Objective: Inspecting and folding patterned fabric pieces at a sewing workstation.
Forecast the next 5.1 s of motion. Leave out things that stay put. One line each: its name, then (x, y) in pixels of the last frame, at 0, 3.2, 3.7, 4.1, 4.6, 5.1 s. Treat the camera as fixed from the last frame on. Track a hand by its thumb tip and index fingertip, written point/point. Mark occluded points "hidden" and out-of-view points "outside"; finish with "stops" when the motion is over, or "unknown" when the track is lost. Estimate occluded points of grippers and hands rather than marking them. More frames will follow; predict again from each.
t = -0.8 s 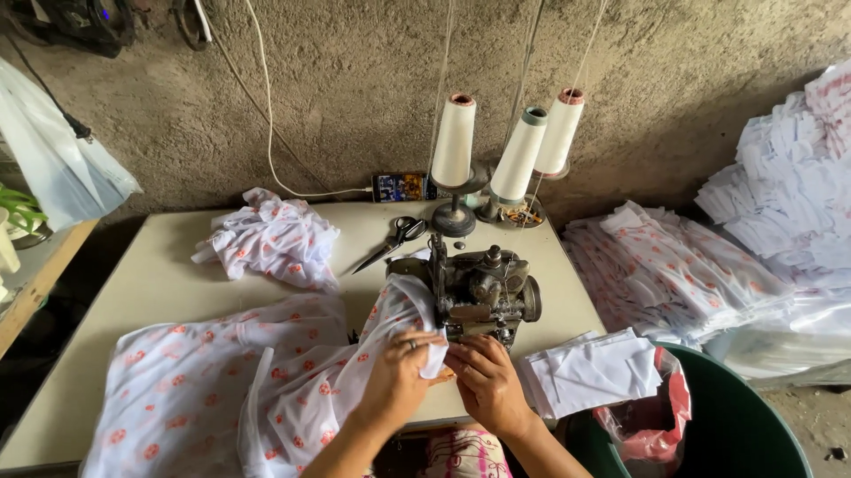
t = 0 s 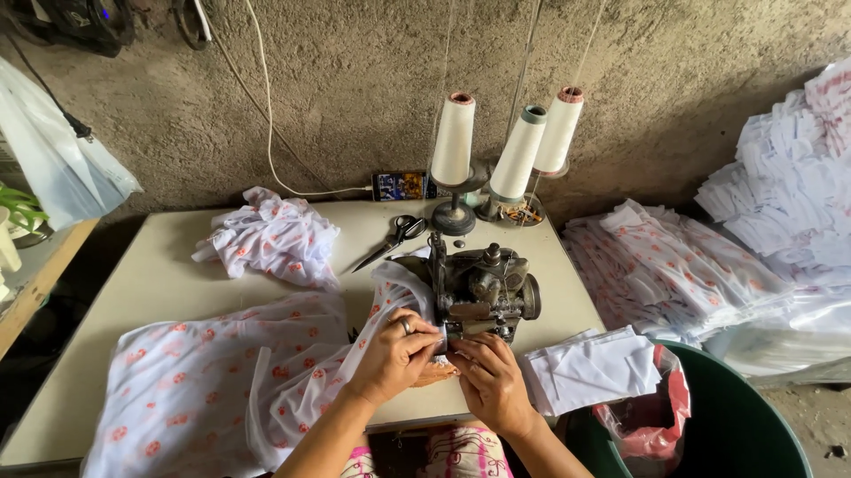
white fabric piece with orange print: (199, 377) (199, 377) (206, 408) (199, 412) stops
left hand: (442, 344)/(443, 334) (329, 432)/(321, 422) (325, 401)/(329, 393) (324, 399)/(327, 398) (313, 383)/(313, 390) (266, 364)/(263, 361)
right hand: (459, 362)/(447, 354) (500, 449)/(500, 461) (397, 437)/(398, 445) (335, 399)/(333, 405) (333, 391)/(336, 390) (340, 394)/(342, 401)

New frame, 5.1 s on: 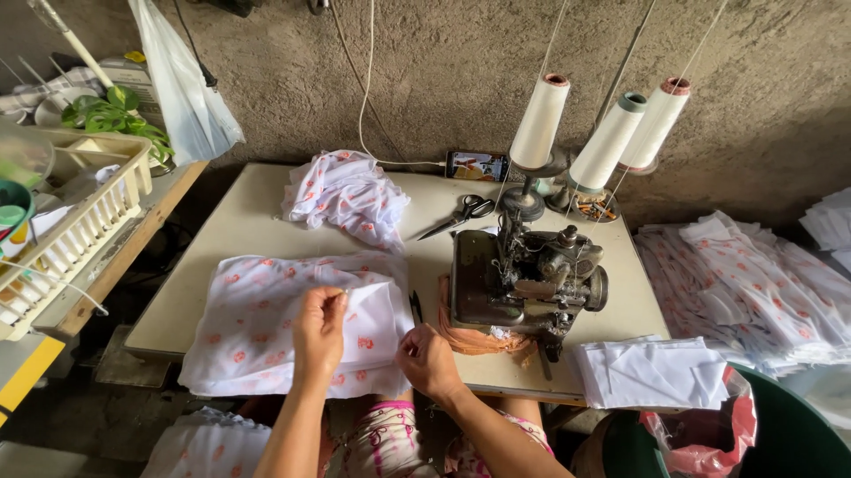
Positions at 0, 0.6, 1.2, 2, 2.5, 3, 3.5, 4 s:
white fabric piece with orange print: (295, 323) (325, 333) (359, 331) (385, 341) (396, 335) (400, 338) (398, 342) (391, 342)
small plain white fabric piece: hidden hidden hidden hidden hidden (648, 369) (537, 339) (504, 334)
left hand: (344, 301)/(341, 298) (245, 316)/(236, 307) (233, 245)/(218, 246) (491, 308)/(487, 307) (525, 339)/(515, 297) (519, 360)/(524, 339) (538, 361)/(546, 327) (503, 325)/(515, 331)
right hand: (401, 343)/(402, 350) (400, 316)/(398, 305) (445, 306)/(432, 299) (471, 384)/(467, 386) (516, 379)/(509, 374) (682, 357)/(679, 351) (543, 371)/(540, 355) (537, 393)/(534, 378)

